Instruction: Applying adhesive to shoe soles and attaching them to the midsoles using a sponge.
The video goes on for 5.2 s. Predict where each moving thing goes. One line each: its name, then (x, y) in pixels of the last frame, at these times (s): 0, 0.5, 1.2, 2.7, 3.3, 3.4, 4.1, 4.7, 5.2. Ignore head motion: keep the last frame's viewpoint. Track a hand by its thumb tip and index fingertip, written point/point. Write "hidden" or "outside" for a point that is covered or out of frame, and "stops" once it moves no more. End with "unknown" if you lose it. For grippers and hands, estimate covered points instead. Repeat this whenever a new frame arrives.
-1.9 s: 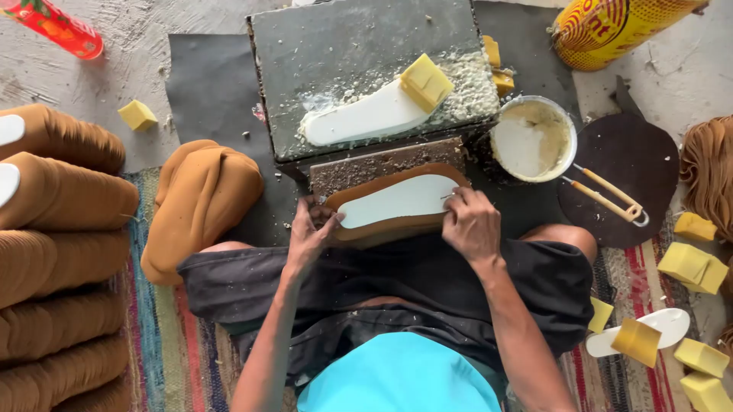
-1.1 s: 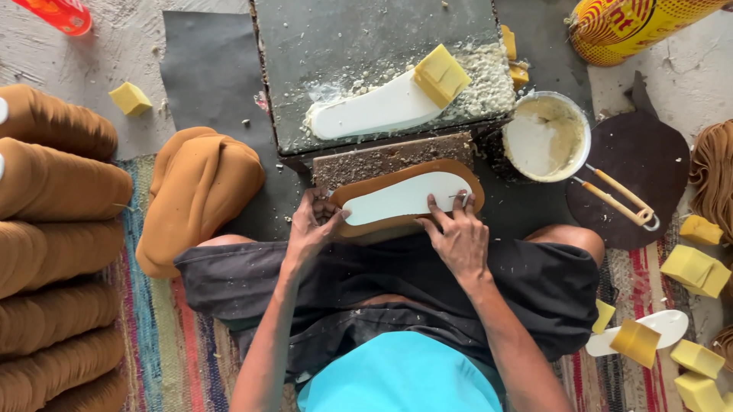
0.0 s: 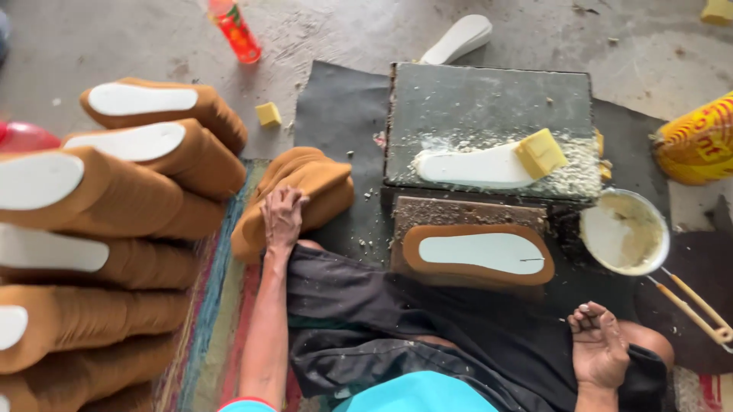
yellow glue sponge: (541, 153) (541, 153) (541, 153) (545, 157) (595, 238) (612, 246) (589, 162) (506, 167) (475, 207)
brown sole sheet: (300, 200) (373, 211) (458, 312) (493, 269) stops
left hand: (302, 195)/(298, 190) (320, 233)/(336, 218) (385, 301)/(392, 287) (433, 193)/(434, 181) (422, 190)/(427, 179) (421, 189)/(426, 180) (418, 193)/(435, 179) (512, 142)/(521, 133) (485, 143)/(505, 130)
right hand: (611, 317)/(591, 308) (553, 325)/(543, 307) (512, 330)/(510, 321) (534, 177)/(559, 168) (611, 246)/(613, 248) (619, 254)/(628, 253) (571, 173)/(563, 181) (517, 180)/(527, 163) (471, 229)/(477, 203)

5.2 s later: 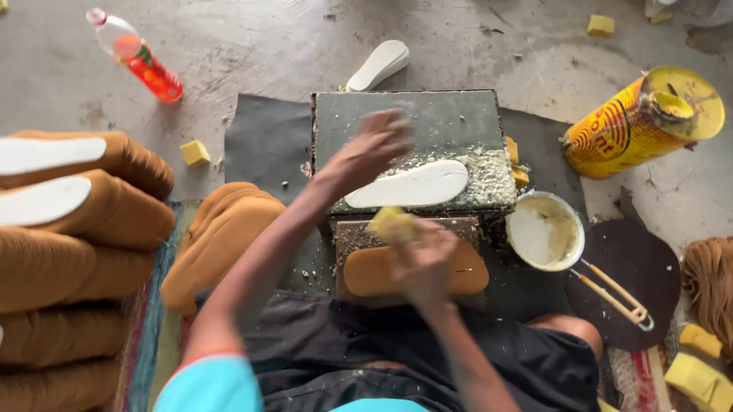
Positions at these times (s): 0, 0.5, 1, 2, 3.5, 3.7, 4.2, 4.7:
yellow glue sponge: (392, 227) (470, 203) (452, 188) stops
white foam midsole: (408, 187) (408, 187) (360, 211) (420, 276) stops
left hand: (396, 164)/(410, 149) (345, 209)/(348, 201) (287, 234)/(292, 218) (350, 284)/(334, 259) (382, 299)/(410, 270) (332, 274)/(331, 260) (226, 232)/(216, 223) (218, 239)/(214, 239)
right hand: (394, 247)/(392, 222) (483, 220)/(471, 201) (446, 212)/(458, 187) (474, 272)/(485, 259) (445, 301)/(438, 271) (463, 320)/(455, 316) outside/(388, 392) (432, 377)/(428, 367)

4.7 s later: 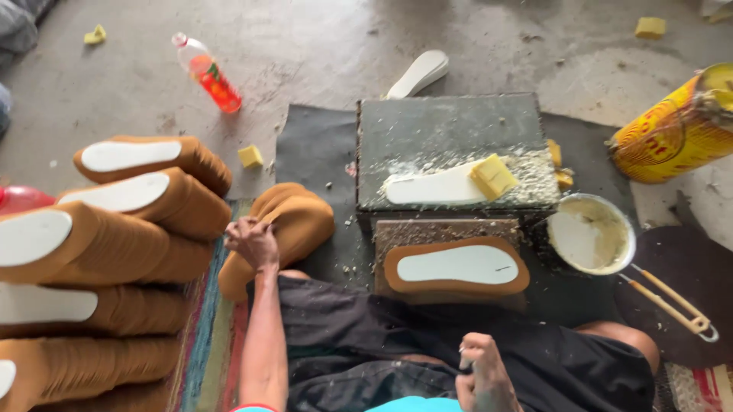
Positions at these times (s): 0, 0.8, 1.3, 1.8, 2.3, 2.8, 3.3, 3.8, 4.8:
brown sole sheet: (281, 235) (458, 287) (472, 258) (462, 262) (458, 267) stops
left hand: (274, 225)/(270, 224) (378, 296)/(377, 268) (395, 261)/(393, 246) (393, 264)/(392, 252) (366, 280)/(360, 265) (394, 290)/(399, 272) (405, 297)/(429, 294) (400, 306)/(437, 307) (428, 325)/(429, 300)
right hand: (469, 369)/(465, 357) (511, 286)/(512, 284) (518, 265)/(524, 257) (510, 266)/(518, 256) (520, 312)/(515, 301) (483, 324)/(484, 323) (448, 330)/(443, 316) (456, 321)/(455, 312) (457, 314)/(451, 313)

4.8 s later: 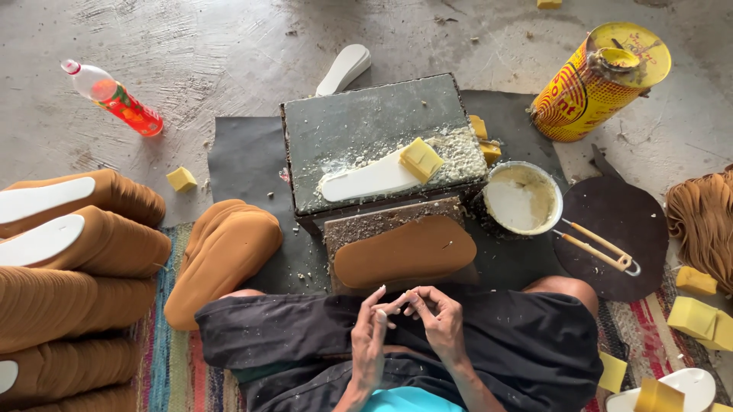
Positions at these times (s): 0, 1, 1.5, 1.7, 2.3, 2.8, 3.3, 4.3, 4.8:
left hand: (383, 311)/(383, 287) (311, 271)/(322, 256) (282, 273)/(293, 249) (263, 263)/(266, 245) (282, 269)/(293, 248) (278, 238)/(278, 222) (281, 260)/(283, 237) (291, 269)/(281, 258) (305, 281)/(288, 266)
right hand: (413, 296)/(407, 295) (341, 359)/(323, 323) (303, 333)/(293, 276) (301, 351)/(292, 311) (282, 296)/(282, 259) (279, 334)/(293, 267) (278, 306)/(284, 249) (305, 274)/(297, 260) (308, 287)/(308, 277)

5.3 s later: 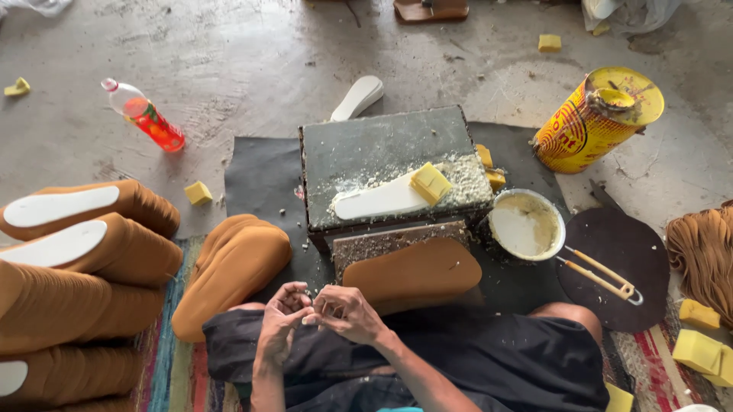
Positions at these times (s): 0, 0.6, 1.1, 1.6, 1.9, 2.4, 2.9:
left hand: (312, 311)/(303, 287) (314, 308)/(311, 281) (319, 304)/(320, 288) (276, 271)/(291, 247) (273, 265)/(280, 246) (304, 277)/(323, 263) (281, 271)/(296, 284)
right hand: (309, 320)/(319, 313) (315, 312)/(326, 320) (328, 284)/(334, 305) (296, 300)/(295, 271) (283, 321)/(294, 272) (302, 295)/(314, 260) (292, 322)/(285, 280)

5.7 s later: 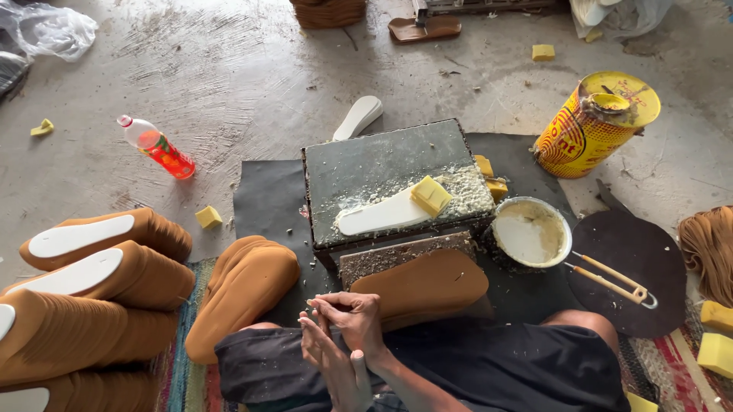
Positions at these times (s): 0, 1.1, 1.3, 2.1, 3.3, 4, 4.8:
left hand: (364, 380)/(304, 350) (283, 302)/(276, 286) (255, 289)/(253, 272) (249, 296)/(251, 278) (251, 329)/(268, 296) (255, 310)/(283, 280) unknown
right hand: (319, 301)/(315, 295) (303, 351)/(299, 297) (309, 374)/(297, 311) (292, 399)/(282, 324) (310, 337)/(300, 290) (295, 356)/(289, 297) (299, 313)/(303, 278)

